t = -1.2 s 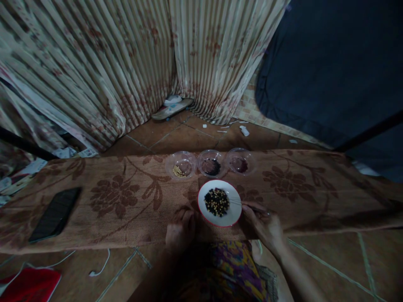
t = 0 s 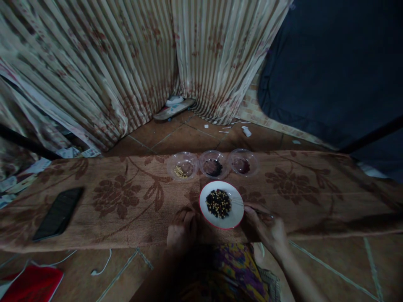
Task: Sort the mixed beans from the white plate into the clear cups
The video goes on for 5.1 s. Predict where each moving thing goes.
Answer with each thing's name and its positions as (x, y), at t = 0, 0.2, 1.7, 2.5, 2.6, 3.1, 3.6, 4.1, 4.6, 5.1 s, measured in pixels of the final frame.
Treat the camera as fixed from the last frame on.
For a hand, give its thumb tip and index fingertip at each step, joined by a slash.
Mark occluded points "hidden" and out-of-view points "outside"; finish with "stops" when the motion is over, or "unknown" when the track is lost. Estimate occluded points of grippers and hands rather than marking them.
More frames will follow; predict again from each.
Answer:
metal tweezers: (251, 208) (249, 201) (248, 208) (244, 208) (244, 208) (241, 188) (227, 175) (258, 213) (248, 211) (247, 209)
right hand: (246, 208)/(242, 205) (243, 202)/(240, 198) (243, 208)/(240, 205) (242, 210)/(239, 208) (242, 210)/(239, 209) (234, 188)/(231, 185) (221, 178)/(220, 176) (249, 214)/(246, 210) (244, 211)/(241, 209) (242, 211)/(239, 209)

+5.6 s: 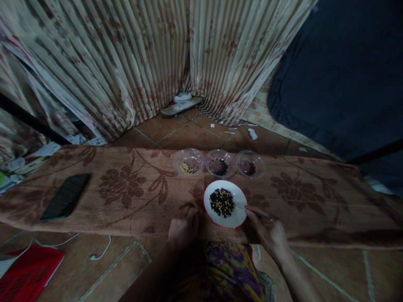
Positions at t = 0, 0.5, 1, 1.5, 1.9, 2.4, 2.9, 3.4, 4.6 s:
metal tweezers: (252, 211) (252, 212) (281, 175) (258, 208) (252, 210) (250, 210) stops
right hand: (247, 211)/(244, 209) (248, 213)/(245, 211) (274, 174)/(271, 174) (252, 207)/(247, 206) (248, 210)/(243, 208) (246, 211)/(241, 210) stops

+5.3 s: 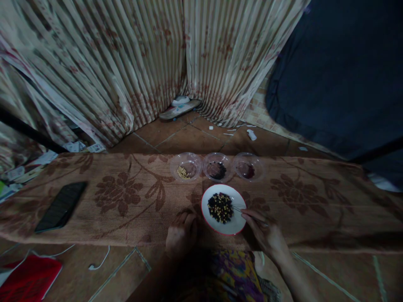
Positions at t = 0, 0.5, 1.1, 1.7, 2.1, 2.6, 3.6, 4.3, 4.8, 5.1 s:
metal tweezers: (248, 215) (262, 206) (279, 194) (250, 211) (248, 212) (248, 213) (276, 185) (247, 209) (247, 209) (247, 212)

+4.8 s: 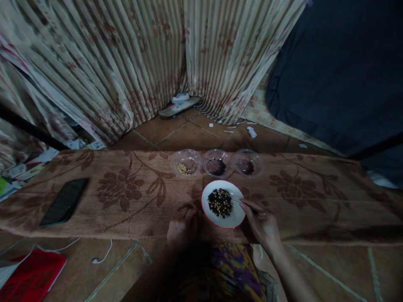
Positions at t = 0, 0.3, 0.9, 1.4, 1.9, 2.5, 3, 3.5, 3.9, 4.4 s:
metal tweezers: (246, 204) (246, 207) (248, 208) (246, 207) (248, 207) (276, 170) (248, 200) (244, 202) (243, 203) (247, 203)
right hand: (242, 205)/(239, 202) (243, 206)/(240, 206) (245, 208)/(242, 207) (243, 208)/(239, 207) (245, 208)/(241, 206) (272, 168)/(269, 168) (245, 201)/(241, 199) (242, 203)/(238, 201) (240, 203)/(237, 202) (245, 204)/(241, 201)

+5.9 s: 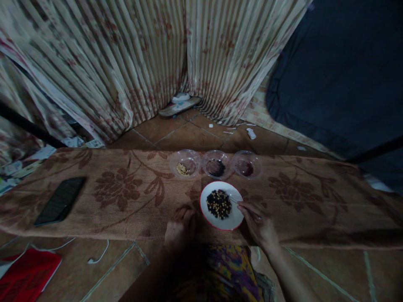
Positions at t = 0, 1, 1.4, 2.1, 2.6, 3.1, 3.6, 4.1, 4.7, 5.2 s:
metal tweezers: (243, 207) (271, 177) (253, 204) (243, 208) (242, 208) (244, 208) (270, 174) (240, 208) (235, 209) (235, 217)
right hand: (240, 208)/(237, 206) (268, 178)/(263, 178) (250, 202)/(246, 200) (239, 208)/(235, 206) (239, 209)/(235, 207) (241, 209)/(238, 208) (270, 174)/(266, 174) (232, 207)/(228, 205) (225, 212)/(220, 210) (228, 220)/(222, 217)

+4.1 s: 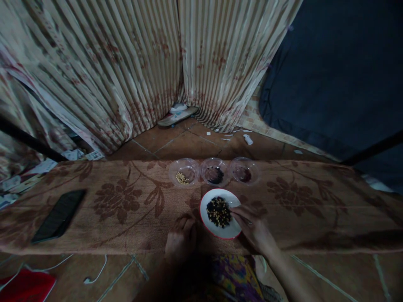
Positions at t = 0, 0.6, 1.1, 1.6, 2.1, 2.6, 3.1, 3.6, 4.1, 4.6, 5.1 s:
metal tweezers: (239, 215) (235, 216) (236, 225) (237, 235) (244, 231) (243, 233) (241, 232) (241, 231) (246, 224) stops
right hand: (232, 214)/(228, 213) (225, 219)/(220, 217) (228, 227)/(223, 225) (233, 234)/(227, 231) (239, 230)/(234, 227) (238, 234)/(233, 231) (238, 232)/(232, 229) (237, 231)/(232, 229) (244, 225)/(240, 222) stops

